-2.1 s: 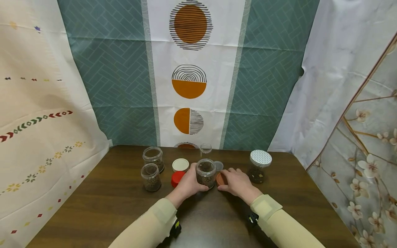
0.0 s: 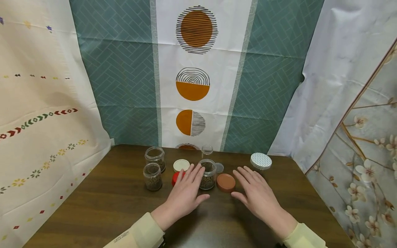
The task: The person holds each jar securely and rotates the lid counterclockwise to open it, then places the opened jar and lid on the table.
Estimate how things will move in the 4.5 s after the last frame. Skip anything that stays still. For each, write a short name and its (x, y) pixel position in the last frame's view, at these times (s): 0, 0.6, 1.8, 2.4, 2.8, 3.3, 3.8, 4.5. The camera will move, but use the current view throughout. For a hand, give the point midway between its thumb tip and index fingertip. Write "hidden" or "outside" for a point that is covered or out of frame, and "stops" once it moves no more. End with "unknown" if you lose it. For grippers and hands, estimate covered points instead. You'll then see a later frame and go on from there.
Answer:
clear jar of dark mixed spices: (259, 172) (259, 172) (255, 172) (254, 178) (252, 182) (248, 191) (240, 199) (222, 204)
white patterned lid: (261, 161) (261, 161) (260, 159) (258, 164) (256, 168) (252, 177) (244, 185) (225, 189)
left hand: (205, 182) (212, 181) (218, 184) (217, 187) unknown
right hand: (231, 183) (246, 173) (252, 169) (251, 174) (250, 180) (246, 191) (238, 199) (219, 204)

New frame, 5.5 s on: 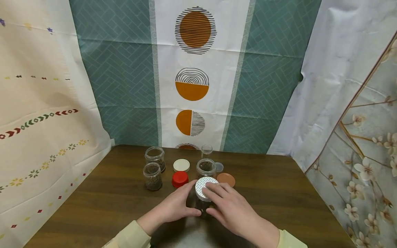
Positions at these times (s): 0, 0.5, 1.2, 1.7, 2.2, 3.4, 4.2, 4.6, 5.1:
right hand: (203, 200) (199, 189) (198, 188) (199, 186) (203, 186) (204, 186) (204, 191) (205, 190) (204, 187)

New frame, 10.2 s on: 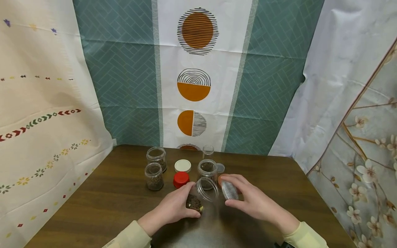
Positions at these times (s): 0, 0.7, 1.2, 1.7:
white patterned lid: (230, 192) (230, 203) (225, 207) (223, 208)
right hand: (221, 190) (221, 202) (218, 208) (216, 210)

